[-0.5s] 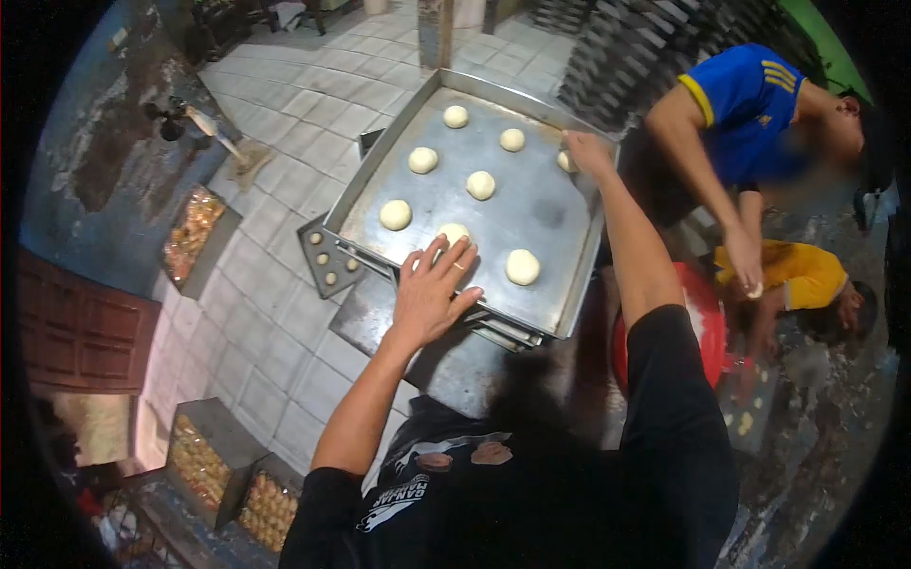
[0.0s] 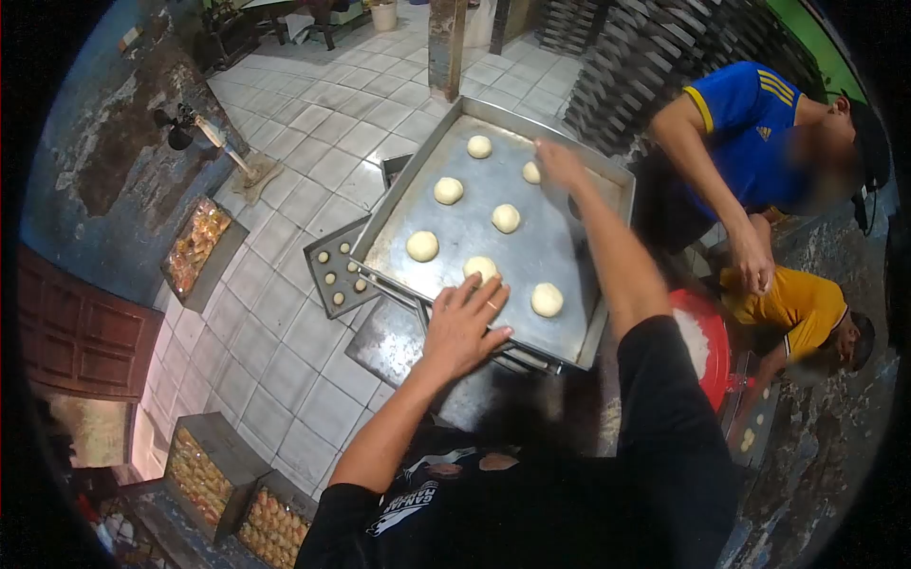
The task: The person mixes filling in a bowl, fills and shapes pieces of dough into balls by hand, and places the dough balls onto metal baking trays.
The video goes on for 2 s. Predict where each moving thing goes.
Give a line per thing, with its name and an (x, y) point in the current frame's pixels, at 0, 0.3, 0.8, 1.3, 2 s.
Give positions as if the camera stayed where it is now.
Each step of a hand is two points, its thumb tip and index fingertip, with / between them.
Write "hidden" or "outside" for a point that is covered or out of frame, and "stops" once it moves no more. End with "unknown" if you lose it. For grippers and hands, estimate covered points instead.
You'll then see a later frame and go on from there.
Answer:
left hand: (508, 327)/(505, 287) (487, 345)/(494, 298) (474, 351)/(490, 309) (520, 343)/(529, 295) (549, 370)/(556, 338)
right hand: (534, 156)/(538, 155) (505, 132)/(510, 137) (471, 132)/(480, 124) (649, 413)/(646, 405) (657, 367)/(659, 361)

